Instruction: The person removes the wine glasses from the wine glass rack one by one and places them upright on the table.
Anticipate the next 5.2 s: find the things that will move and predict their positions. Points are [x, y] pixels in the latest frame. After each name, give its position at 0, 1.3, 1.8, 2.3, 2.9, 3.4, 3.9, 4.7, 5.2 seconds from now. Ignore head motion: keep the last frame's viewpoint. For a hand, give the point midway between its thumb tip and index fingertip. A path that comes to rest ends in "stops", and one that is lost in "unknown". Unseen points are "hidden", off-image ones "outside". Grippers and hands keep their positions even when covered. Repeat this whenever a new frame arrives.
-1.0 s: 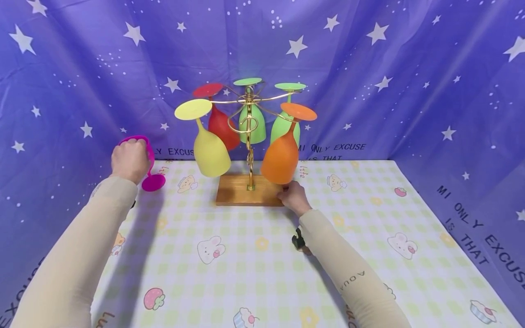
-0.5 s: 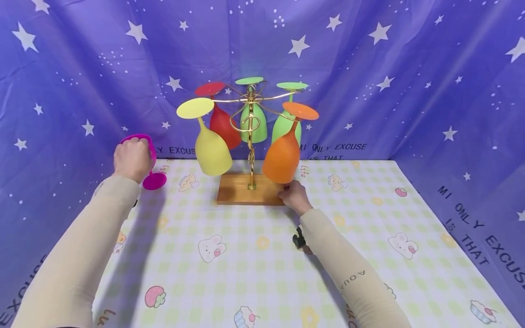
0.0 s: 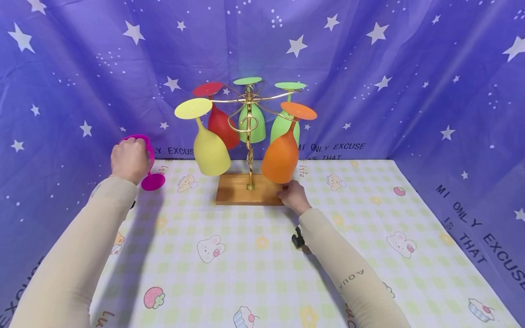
left hand: [149, 151] [191, 173] [209, 187] [216, 194] [219, 197] stops

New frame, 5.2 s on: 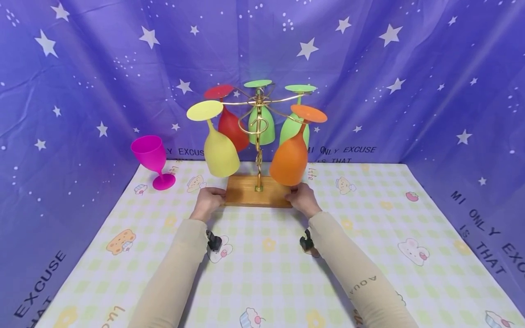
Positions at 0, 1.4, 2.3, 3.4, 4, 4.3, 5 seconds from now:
right hand: [296, 196] [314, 174] [343, 140] [327, 119] [321, 119] stops

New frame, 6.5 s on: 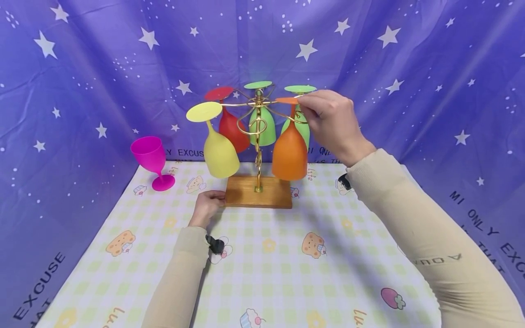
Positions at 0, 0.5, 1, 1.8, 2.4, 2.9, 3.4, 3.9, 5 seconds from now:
orange plastic wine glass: [290, 148] [295, 148] [301, 153] [309, 162] [313, 172] [309, 184] [301, 195] [296, 201] [289, 204]
left hand: [231, 200] [231, 199] [231, 200] [231, 200] [231, 199] [231, 199] [231, 199] [231, 197] [243, 201]
right hand: [307, 102] [317, 102] [325, 106] [340, 115] [347, 128] [344, 144] [338, 159] [332, 168] [328, 176]

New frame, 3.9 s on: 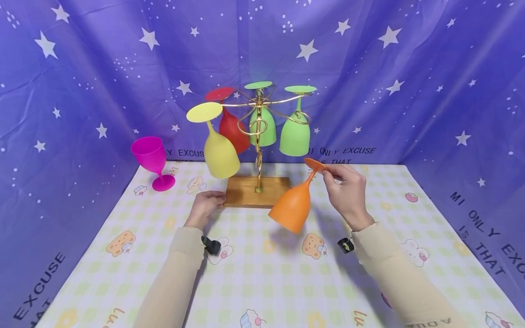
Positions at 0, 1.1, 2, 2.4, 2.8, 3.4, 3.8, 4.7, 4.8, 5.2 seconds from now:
orange plastic wine glass: [296, 201] [289, 205] [286, 206] [284, 206] [281, 204] [272, 201] [269, 200] [263, 200] [262, 200] [253, 200]
left hand: [231, 198] [243, 202] [269, 212] [266, 216] [267, 212] [262, 206] [260, 207] [259, 207] [258, 206] [252, 203]
right hand: [333, 169] [328, 177] [325, 181] [323, 183] [322, 185] [314, 193] [311, 197] [306, 203] stops

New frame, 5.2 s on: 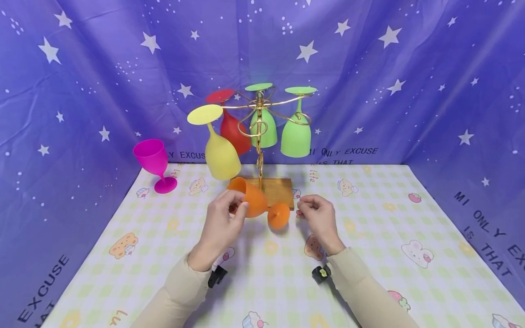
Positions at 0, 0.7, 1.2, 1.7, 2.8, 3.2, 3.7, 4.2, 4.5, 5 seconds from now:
orange plastic wine glass: [254, 201] [242, 200] [236, 200] [230, 200] [225, 203] [217, 201] [210, 200] [204, 199] [195, 196] [185, 186]
left hand: [253, 205] [246, 203] [245, 201] [240, 200] [233, 200] [226, 198] [219, 195] [213, 195] [204, 193] [192, 181]

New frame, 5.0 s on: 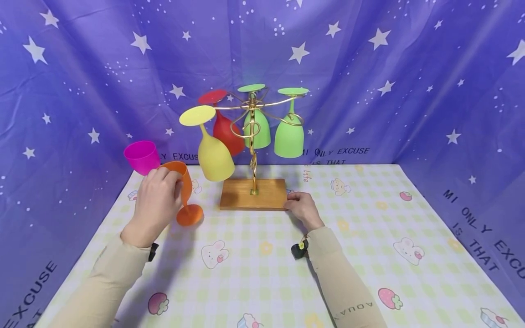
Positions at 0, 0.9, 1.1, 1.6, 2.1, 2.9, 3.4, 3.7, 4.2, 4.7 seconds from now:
orange plastic wine glass: [178, 188] [175, 178] [174, 175] [174, 170] [174, 167] stops
left hand: [184, 183] [180, 173] [179, 171] [180, 165] [180, 163] [182, 162] [183, 160] [184, 159] [195, 165] [212, 183]

